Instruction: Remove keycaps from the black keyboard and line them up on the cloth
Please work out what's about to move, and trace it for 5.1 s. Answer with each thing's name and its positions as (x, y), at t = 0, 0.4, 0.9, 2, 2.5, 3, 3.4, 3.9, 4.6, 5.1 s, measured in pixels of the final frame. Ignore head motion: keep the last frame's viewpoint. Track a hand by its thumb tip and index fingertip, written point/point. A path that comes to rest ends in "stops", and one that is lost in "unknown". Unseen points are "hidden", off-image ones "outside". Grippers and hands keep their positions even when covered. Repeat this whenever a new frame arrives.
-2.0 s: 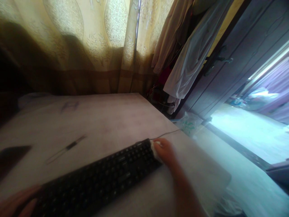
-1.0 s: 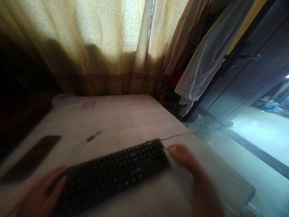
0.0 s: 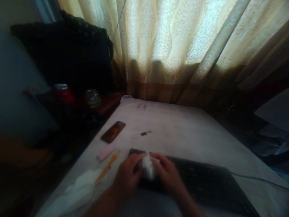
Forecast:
crumpled white tissue: (148, 166) (125, 147) (124, 145) stops
small pink wipe: (106, 153) (107, 152) (108, 152) (168, 189) (167, 201) (175, 208) (174, 207) (171, 202) (173, 204) (177, 199)
orange-handled brush: (106, 169) (106, 169) (106, 169) (109, 163) (109, 154) (97, 159) (98, 159) (92, 162) stops
left hand: (144, 167)/(146, 157) (121, 146)/(120, 140) (110, 150)/(106, 153) (111, 164)/(107, 165) (110, 157)/(107, 156) (98, 159)/(98, 158) (99, 165)/(101, 165) (89, 203)/(93, 202) (110, 196)/(109, 197) (97, 184)/(102, 179)
right hand: (152, 158)/(148, 159) (157, 170)/(153, 171) (156, 180)/(151, 183) (169, 179)/(159, 171) (167, 187)/(159, 178) (176, 190)/(165, 184) (174, 193)/(163, 186) (171, 190)/(164, 183) (174, 190)/(164, 184) (175, 186)/(170, 175)

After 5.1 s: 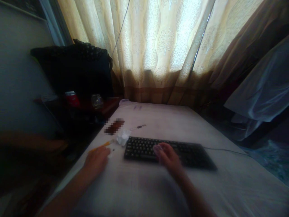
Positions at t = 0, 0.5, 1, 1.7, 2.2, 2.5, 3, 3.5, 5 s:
small pink wipe: (157, 149) (143, 134) (132, 138) (134, 139) (133, 138) (132, 136) (140, 137) (137, 138) (157, 138)
left hand: (106, 157)/(109, 155) (126, 139)/(129, 137) (126, 141)/(129, 139) (127, 142)/(130, 138) (127, 142)/(130, 140) (127, 142)/(129, 140) (126, 143)/(130, 137) stops
right hand: (158, 148)/(157, 146) (143, 136)/(141, 135) (133, 140)/(131, 140) (135, 139)/(135, 142) (133, 139)/(133, 141) (134, 137)/(132, 138) (141, 137)/(140, 139) (138, 138)/(136, 139) (159, 139)/(156, 140)

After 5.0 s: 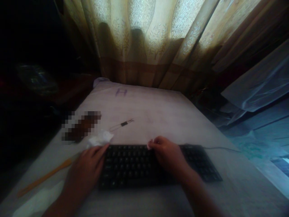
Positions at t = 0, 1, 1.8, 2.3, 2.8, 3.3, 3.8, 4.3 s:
crumpled white tissue: (101, 139) (102, 140) (57, 173) (2, 215) (62, 171) (99, 144) stops
small pink wipe: (150, 145) (162, 147) (171, 149) (172, 149) (171, 149) (172, 148) (164, 141) (166, 146)
thin white sheet: (38, 203) (38, 203) (38, 203) (38, 203) (66, 183) (89, 166) (80, 169) hidden
left hand: (102, 157)/(108, 145) (96, 150)/(99, 136) (57, 168)/(62, 168) (27, 197)/(35, 185) unknown
right hand: (152, 147)/(148, 147) (167, 147)/(162, 150) (174, 149)/(171, 151) (175, 149)/(171, 151) (175, 149)/(170, 151) (175, 148)/(171, 150) (168, 144)/(160, 143) (170, 148)/(163, 147)

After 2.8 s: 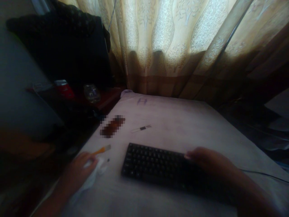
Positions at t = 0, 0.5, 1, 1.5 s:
crumpled white tissue: (103, 150) (125, 138) stops
small pink wipe: (187, 156) (188, 155) (180, 147) (182, 153)
thin white sheet: (100, 165) (116, 154) (111, 153) hidden
right hand: (191, 156)/(187, 158) (191, 156)/(187, 158) (183, 150)/(176, 149) (186, 155)/(180, 154)

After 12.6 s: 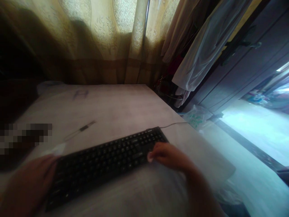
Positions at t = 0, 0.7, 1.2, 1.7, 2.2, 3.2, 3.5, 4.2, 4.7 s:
small pink wipe: (150, 157) (125, 144) (134, 140) (134, 145) (123, 155) (106, 164) (125, 155) (108, 150) (94, 163)
right hand: (154, 157)/(150, 162) (130, 145)/(125, 146) (138, 142)/(133, 144) (140, 145)/(134, 149) (129, 154)/(123, 158) (114, 162)/(105, 170) (130, 153)/(124, 160) (113, 150)/(109, 154) (101, 161)/(95, 169)

